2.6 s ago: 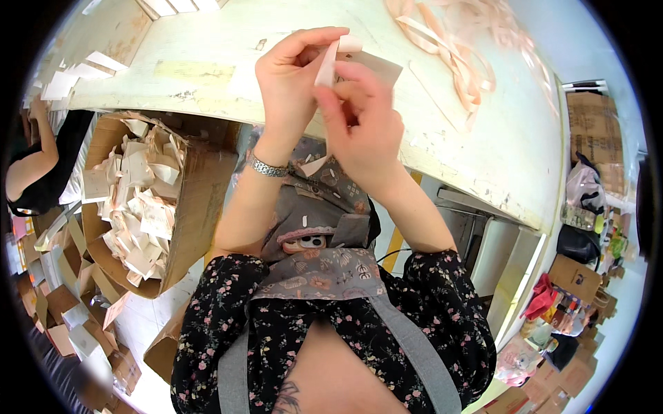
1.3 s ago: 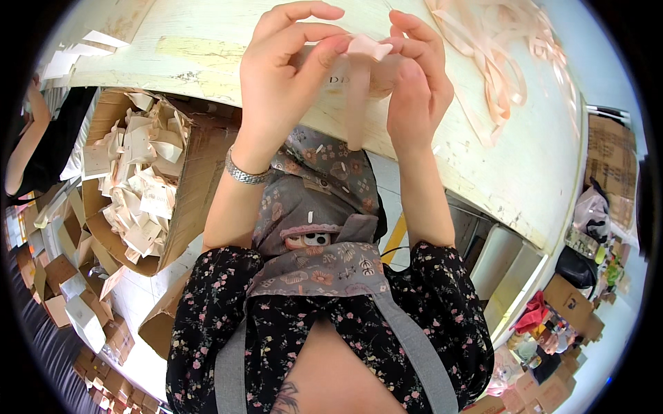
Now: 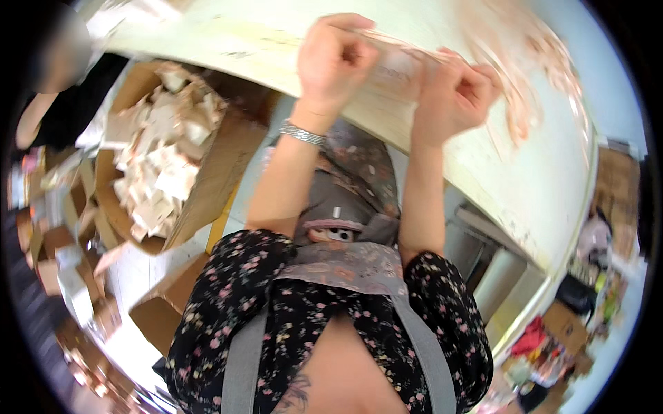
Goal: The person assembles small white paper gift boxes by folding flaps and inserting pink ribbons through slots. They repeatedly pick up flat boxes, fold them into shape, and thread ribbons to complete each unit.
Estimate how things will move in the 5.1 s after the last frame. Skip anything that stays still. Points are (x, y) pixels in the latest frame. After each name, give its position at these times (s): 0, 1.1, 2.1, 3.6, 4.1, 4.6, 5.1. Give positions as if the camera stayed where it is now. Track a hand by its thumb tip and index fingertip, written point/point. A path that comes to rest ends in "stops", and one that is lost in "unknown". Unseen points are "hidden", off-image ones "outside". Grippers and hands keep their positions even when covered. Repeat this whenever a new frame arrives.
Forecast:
white paper gift box: hidden (399, 29) (382, 77) (384, 64) stops
pink satin ribbon: hidden hidden hidden (398, 93) (403, 79) stops
left hand: (358, 34)/(353, 40) (373, 37)/outside (361, 32)/(361, 33) (366, 86)/(383, 40) (364, 83)/(384, 40) (364, 83)/(387, 40) (369, 83)/(389, 42)
right hand: (447, 57)/(452, 68) (456, 75)/(456, 48) (422, 74)/(425, 57) (395, 71)/(396, 82) (394, 55)/(394, 69) (400, 64)/(404, 77) (405, 58)/(394, 68)

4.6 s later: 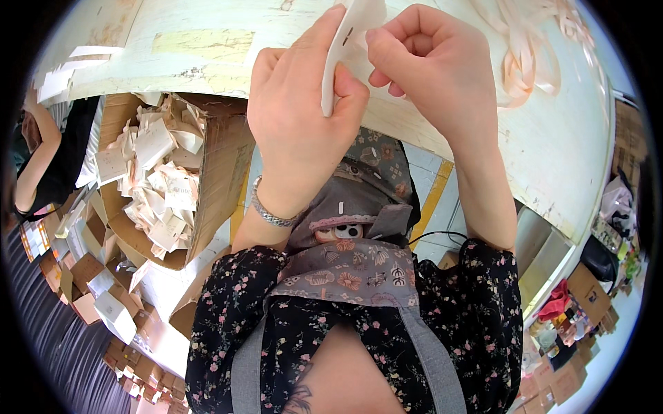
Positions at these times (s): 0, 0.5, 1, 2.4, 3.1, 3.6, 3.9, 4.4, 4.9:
white paper gift box: (348, 50) (349, 45) (356, 41) (338, 63) (354, 88) (340, 99) (354, 87) (346, 62) (388, 73)
pink satin ribbon: (373, 52) (380, 54) (362, 48) (234, 10) (412, 8) (348, 35) (386, 54) (361, 32) (377, 34)
left hand: (330, 73)/(343, 13) (336, 72)/(346, 14) (345, 74)/(341, 8) unknown
right hand: (370, 40)/(380, 54) (376, 29)/(366, 44) (364, 42)/(380, 56) (301, 60)/(325, 21) unknown

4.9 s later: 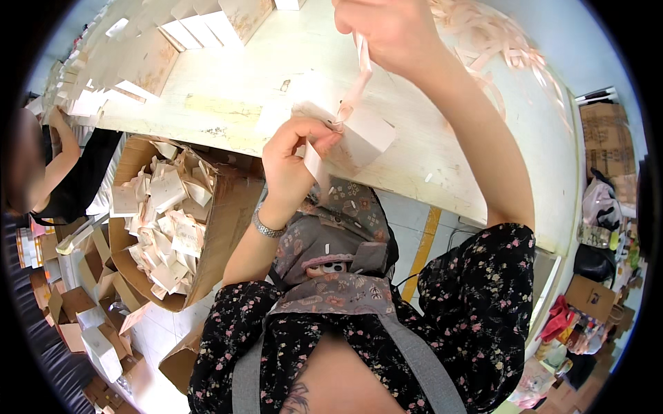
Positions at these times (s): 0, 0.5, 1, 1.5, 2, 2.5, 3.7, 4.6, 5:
white paper gift box: (352, 135) (357, 113) (355, 139) (350, 151) (351, 140) (348, 141) (323, 131) (368, 145) (383, 138)
pink satin ribbon: (344, 109) (361, 99) (355, 127) (352, 141) (349, 120) (352, 122) (324, 156) (357, 109) (370, 107)
left hand: (334, 140)/(327, 136) (299, 127)/(264, 68) (314, 128)/(317, 100) (339, 129)/(349, 114) (331, 121)/(342, 107) (342, 119)/(331, 125) (323, 172)/(321, 160) (350, 111)/(344, 97) (367, 115)/(356, 92)
right hand: (353, 20)/(356, 20) (383, 78)/(406, 27) (385, 152)/(392, 111) (392, 152)/(382, 139) (372, 127)/(375, 119) (362, 131)/(372, 130) (340, 131)/(336, 119) (385, 142)/(389, 139) (371, 82)/(390, 87)

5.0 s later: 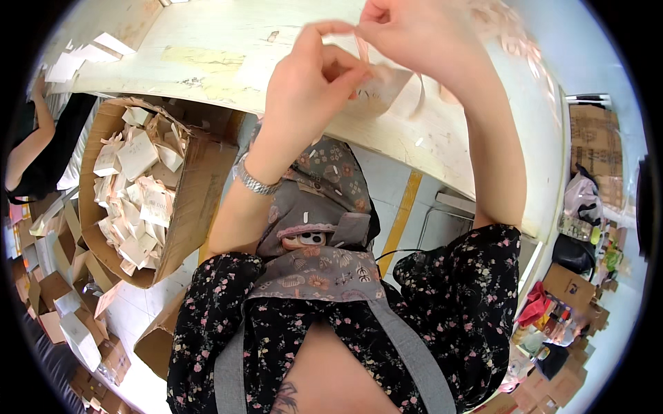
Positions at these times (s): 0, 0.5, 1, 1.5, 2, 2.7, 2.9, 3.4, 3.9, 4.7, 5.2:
white paper gift box: (375, 91) (374, 64) (337, 77) (334, 86) (335, 90) (334, 83) (330, 82) hidden hidden hidden hidden
pink satin ribbon: (364, 57) (359, 66) (346, 48) (342, 62) (344, 65) (337, 57) (334, 55) hidden hidden hidden hidden
white paper gift box: hidden hidden hidden hidden hidden hidden hidden hidden (288, 33) (321, 67) (332, 91)
left hand: (359, 67)/(348, 43) (341, 55)/(351, 38) (328, 52)/(333, 36) (326, 68)/(325, 43) (324, 67)/(326, 59) (286, 51)/(283, 46) (289, 51)/(285, 48) (80, 149)/(62, 147) (267, 43)/(234, 8) (287, 49)/(279, 46) (284, 62)/(305, 60)
right hand: (367, 31)/(387, 39) (353, 91)/(351, 79) (347, 56)/(350, 37) (341, 68)/(351, 57) (350, 71)/(357, 54) (383, 58)/(387, 58) (380, 53)/(384, 56) (179, 4)/outside (316, 59)/(343, 29) (359, 54)/(363, 41) (365, 75)/(348, 70)

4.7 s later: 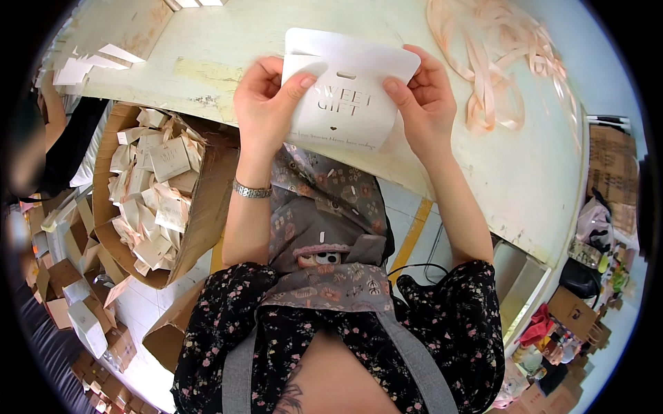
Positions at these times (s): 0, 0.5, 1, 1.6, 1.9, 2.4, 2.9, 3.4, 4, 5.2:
white paper gift box: (344, 93) (354, 121) (329, 83) (339, 80) (337, 77) (339, 73) (337, 72) (336, 85) (335, 84) (331, 145)
pink satin ribbon: hidden hidden (486, 67) (514, 58) (364, 84) (361, 93) (362, 102) (343, 97) (356, 79) (359, 126)
left hand: (308, 71)/(299, 67) (305, 86)/(326, 85) (297, 112)/(292, 68) (320, 91)/(316, 59) (326, 90)/(323, 57) (330, 92)/(326, 59) (333, 93)/(329, 61) (320, 78)/(328, 57) outside (337, 69)/(357, 56)
right hand: (385, 81)/(391, 66) (389, 104)/(373, 100) (490, 46)/(493, 51) (516, 29)/(516, 27) (366, 84)/(363, 90) (351, 80)/(353, 92) (343, 79)/(342, 87) (334, 83)/(337, 77) (312, 74)/(330, 46) (364, 56)/(343, 50)

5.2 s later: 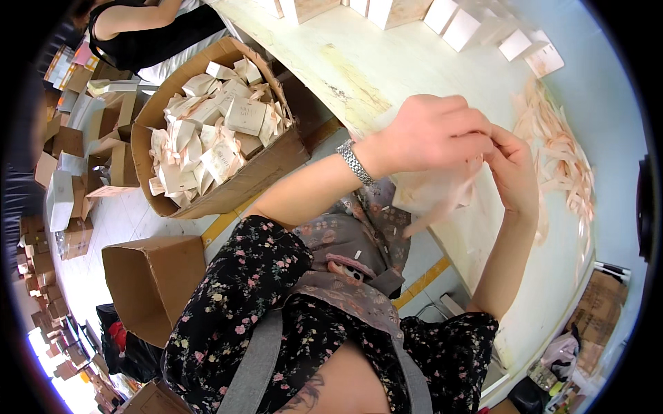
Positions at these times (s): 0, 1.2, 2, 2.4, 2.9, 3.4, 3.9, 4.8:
white paper gift box: (430, 188) (447, 167) (444, 171) (440, 178) (439, 163) (436, 160) (430, 146) (452, 178)
pink satin ribbon: (456, 186) (456, 157) (456, 164) (459, 161) (453, 151) (451, 145) (429, 164) (457, 151)
left hand: (467, 143)/(487, 145) (435, 148)/(453, 110) (440, 154)/(446, 148) (441, 159)/(442, 155) (435, 135)/(441, 130) (425, 106)/(428, 104) (407, 187)/(416, 181) (448, 148)/(450, 144)
right hand: (480, 143)/(470, 131) (466, 192)/(487, 173) (459, 180)/(462, 179) (460, 175)/(463, 179) (453, 167)/(460, 176) (455, 170)/(459, 185) (448, 155)/(452, 149) (461, 147)/(467, 140)

